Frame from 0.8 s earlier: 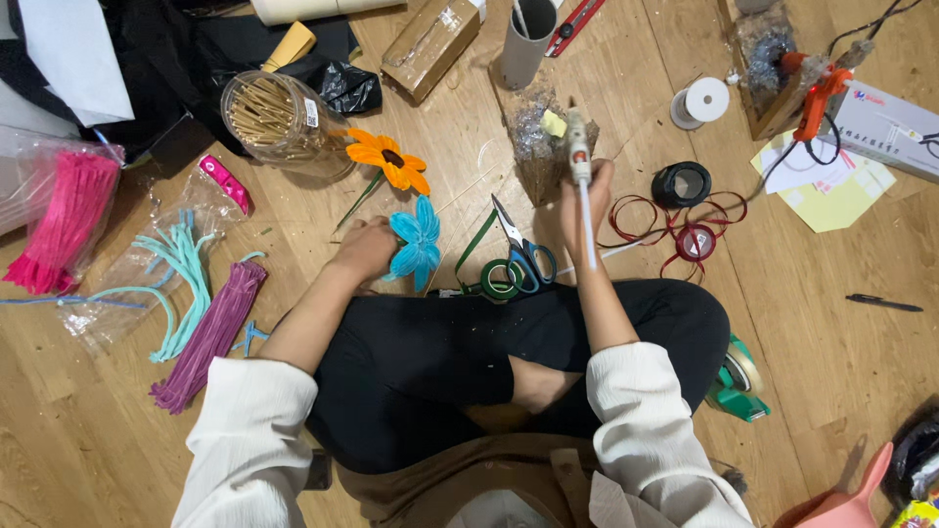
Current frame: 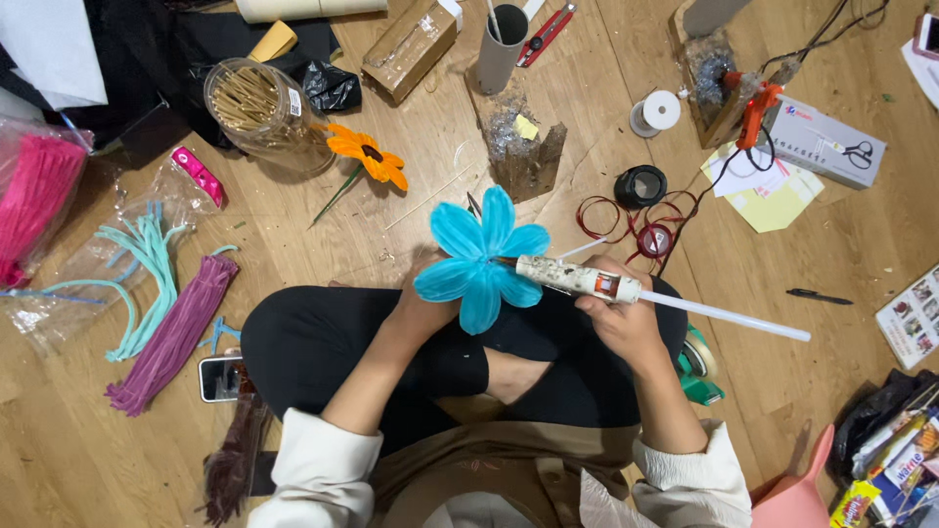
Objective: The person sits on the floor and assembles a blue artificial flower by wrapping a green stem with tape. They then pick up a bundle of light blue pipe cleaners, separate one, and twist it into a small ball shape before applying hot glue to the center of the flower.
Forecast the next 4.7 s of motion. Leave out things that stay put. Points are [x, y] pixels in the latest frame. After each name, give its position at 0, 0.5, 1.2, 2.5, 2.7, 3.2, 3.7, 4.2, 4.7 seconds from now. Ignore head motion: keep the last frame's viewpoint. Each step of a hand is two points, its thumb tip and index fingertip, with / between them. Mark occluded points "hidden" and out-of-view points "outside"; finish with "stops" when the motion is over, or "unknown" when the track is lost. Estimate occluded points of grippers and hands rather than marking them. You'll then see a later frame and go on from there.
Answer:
blue pipe-cleaner flower: [484, 260] [500, 262] [508, 265] [515, 269] stops
white hot glue gun: [577, 279] [595, 293] [611, 285] [616, 293] [617, 294] [617, 294] [620, 294] [623, 293] [631, 281]
left hand: [473, 291]/[471, 276] [497, 291]/[489, 269] [507, 290]/[490, 291] [509, 282]/[489, 303] [508, 283]/[489, 302] [512, 282]/[488, 306] [507, 291]/[498, 280] [516, 293]/[496, 301] [513, 286]/[493, 301]
right hand: [577, 306]/[583, 287] [591, 323]/[606, 309] [602, 312]/[612, 298] [606, 321]/[618, 307] [611, 319]/[623, 311] [613, 323]/[627, 310] [615, 323]/[621, 305] [619, 322]/[632, 311] [642, 311]/[623, 286]

